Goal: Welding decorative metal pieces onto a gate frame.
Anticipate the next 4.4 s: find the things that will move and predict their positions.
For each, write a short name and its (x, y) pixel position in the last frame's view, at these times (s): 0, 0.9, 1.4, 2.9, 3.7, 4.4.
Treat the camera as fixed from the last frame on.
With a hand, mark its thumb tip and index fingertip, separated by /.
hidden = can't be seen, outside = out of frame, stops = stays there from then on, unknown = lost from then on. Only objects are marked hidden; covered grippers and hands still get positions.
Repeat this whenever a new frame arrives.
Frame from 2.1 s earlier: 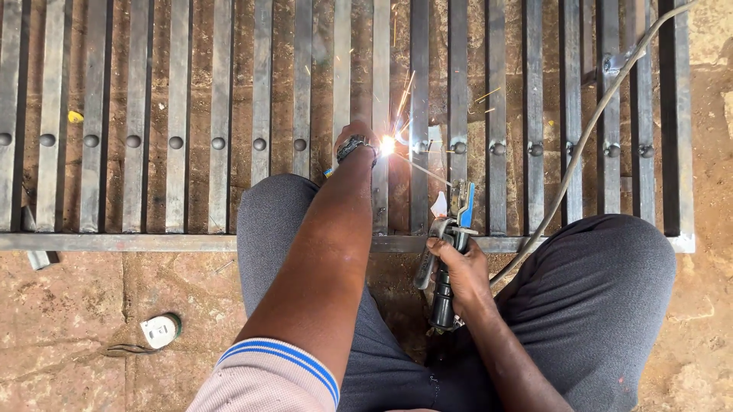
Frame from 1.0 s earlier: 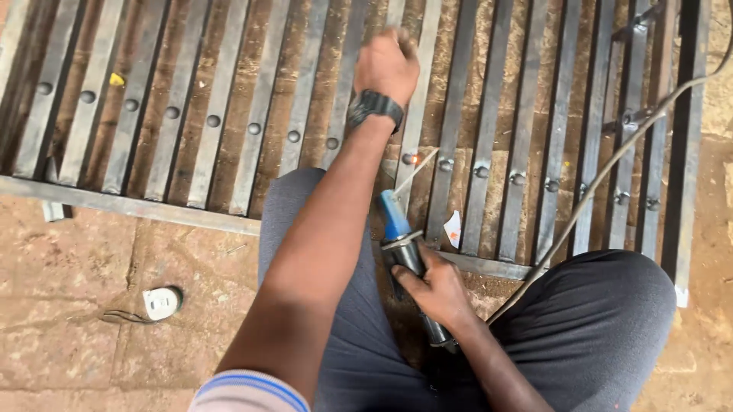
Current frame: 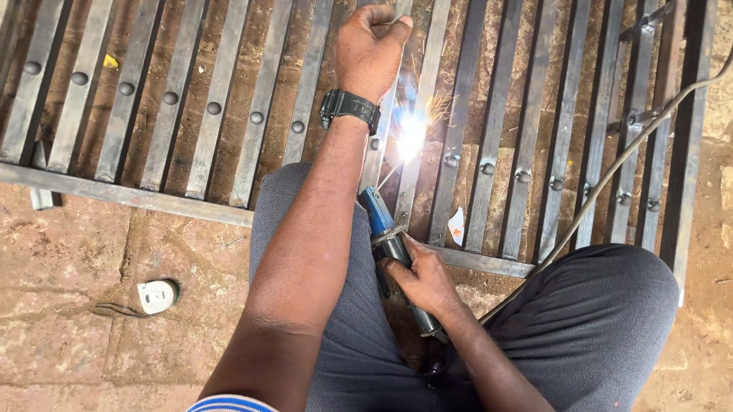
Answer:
blue and black welding electrode holder with rod: (392, 247) (389, 247) (440, 219) (428, 227) stops
left hand: (406, 20)/(392, 15) (405, 41)/(391, 42) (365, 117)/(359, 112) (370, 131)/(350, 119) (374, 122)/(357, 117) (370, 130)/(360, 119)
right hand: (389, 264)/(392, 239) (382, 261)/(387, 239) (418, 251)/(436, 212) (393, 238)/(424, 223) (396, 238)/(423, 221) (400, 238)/(423, 221)

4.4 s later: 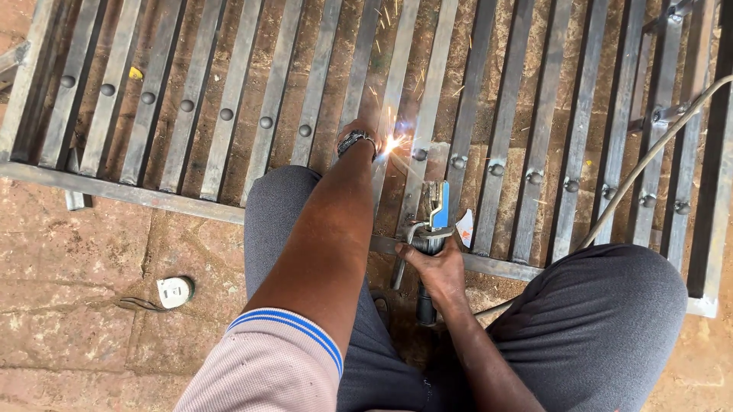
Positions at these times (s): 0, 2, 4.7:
blue and black welding electrode holder with rod: (433, 240) outside outside
left hand: (376, 143)/(367, 133) (414, 107)/(396, 93) unknown

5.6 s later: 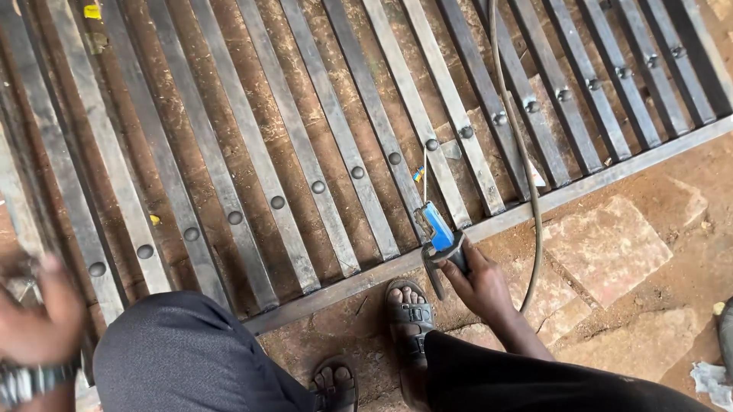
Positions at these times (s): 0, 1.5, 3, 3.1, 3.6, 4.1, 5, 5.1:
blue and black welding electrode holder with rod: (449, 254) (440, 251) (515, 231) (514, 232) (502, 239) (485, 235) stops
left hand: (58, 267)/(37, 265) (322, 171)/(317, 146) (369, 163)/(363, 159) (372, 159)/(365, 159) (375, 155)/(369, 156) (378, 155)/(368, 156) (377, 147)/(367, 148) (380, 149)/(369, 149)
right hand: (441, 264)/(466, 240) (429, 254)/(449, 237) (507, 246)/(508, 232) (503, 245)/(508, 231) (495, 252)/(501, 238) (466, 249)/(482, 238) stops

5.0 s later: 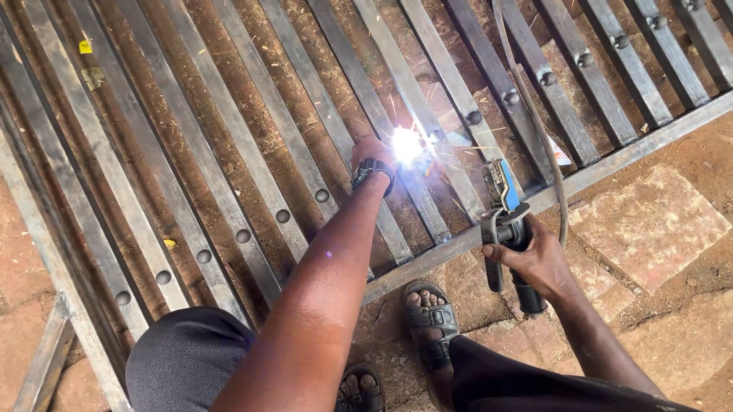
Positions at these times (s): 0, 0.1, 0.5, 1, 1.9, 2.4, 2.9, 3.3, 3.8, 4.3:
blue and black welding electrode holder with rod: (513, 231) (514, 231) (519, 229) (510, 230) (444, 268) (438, 269) (440, 265) (444, 266) (448, 264) (473, 251)
left hand: (388, 145)/(379, 147) (392, 147)/(380, 148) (391, 151)/(381, 149) (402, 152)/(386, 149) (352, 132)/(339, 124) (261, 158)/(246, 152) (271, 155)/(261, 154) (290, 163)/(279, 162) (350, 194)/(338, 184) (351, 182)/(348, 189)
right hand: (487, 253)/(508, 236) (489, 252)/(510, 234) (497, 245)/(517, 223) (483, 255)/(504, 230) (451, 287)/(461, 247) (440, 284)/(452, 246) (441, 281)/(447, 240) (443, 278)/(450, 240) (446, 275)/(450, 246) (465, 286)/(474, 242)

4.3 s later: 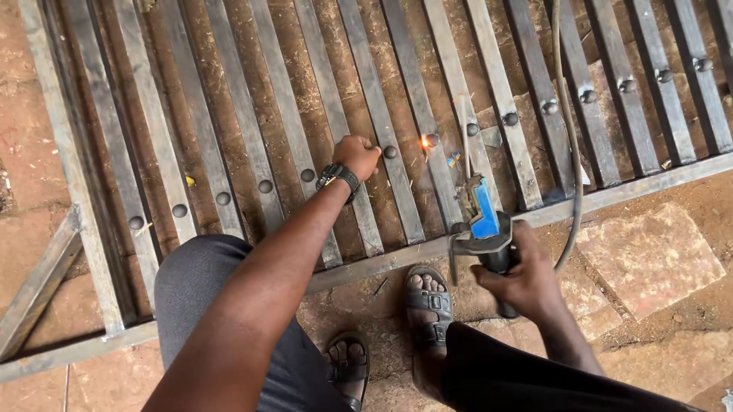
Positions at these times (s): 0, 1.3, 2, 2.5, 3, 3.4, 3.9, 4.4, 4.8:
blue and black welding electrode holder with rod: (490, 243) (496, 242) (483, 241) (473, 238) (479, 239) (480, 236) (486, 232) (503, 226) (475, 234)
left hand: (380, 150)/(374, 156) (381, 158)/(378, 154) (386, 156)/(378, 158) (386, 156)/(381, 157) (381, 152)/(378, 151) (393, 148)/(373, 147) (394, 150)/(379, 144) (399, 146)/(383, 138) (400, 146)/(381, 140)
right hand: (475, 273)/(492, 235) (493, 264)/(492, 248) (469, 257)/(489, 232) (443, 268)/(473, 238) (448, 265)/(472, 235) (454, 263)/(477, 237) (461, 258)/(483, 229) (472, 248)/(494, 227) (474, 249)/(480, 226)

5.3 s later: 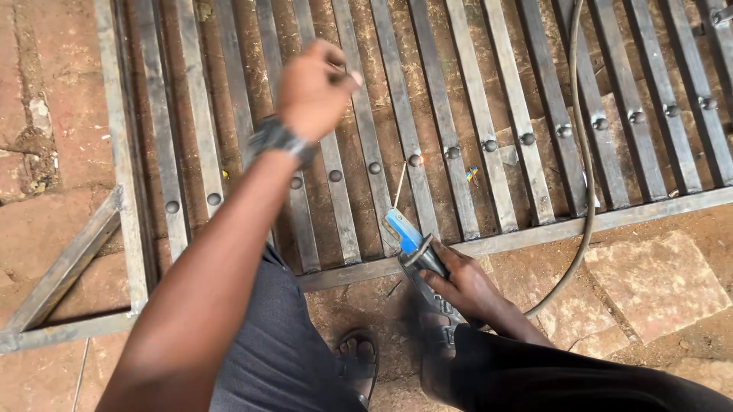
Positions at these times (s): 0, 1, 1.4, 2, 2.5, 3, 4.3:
blue and black welding electrode holder with rod: (421, 256) (426, 245) (423, 245) (423, 245) (491, 224) (451, 230) (433, 230)
left hand: (354, 82)/(344, 69) (321, 79)/(310, 81) (340, 98)/(331, 96) (359, 151)/(350, 148) (348, 159)/(342, 154) (345, 163)/(343, 158) (355, 161)/(345, 153)
right hand: (428, 276)/(439, 240) (429, 259)/(436, 230) (425, 260)/(432, 229) (425, 261)/(432, 231) (478, 248)/(482, 228) (426, 257)/(448, 233) (408, 261)/(434, 226)

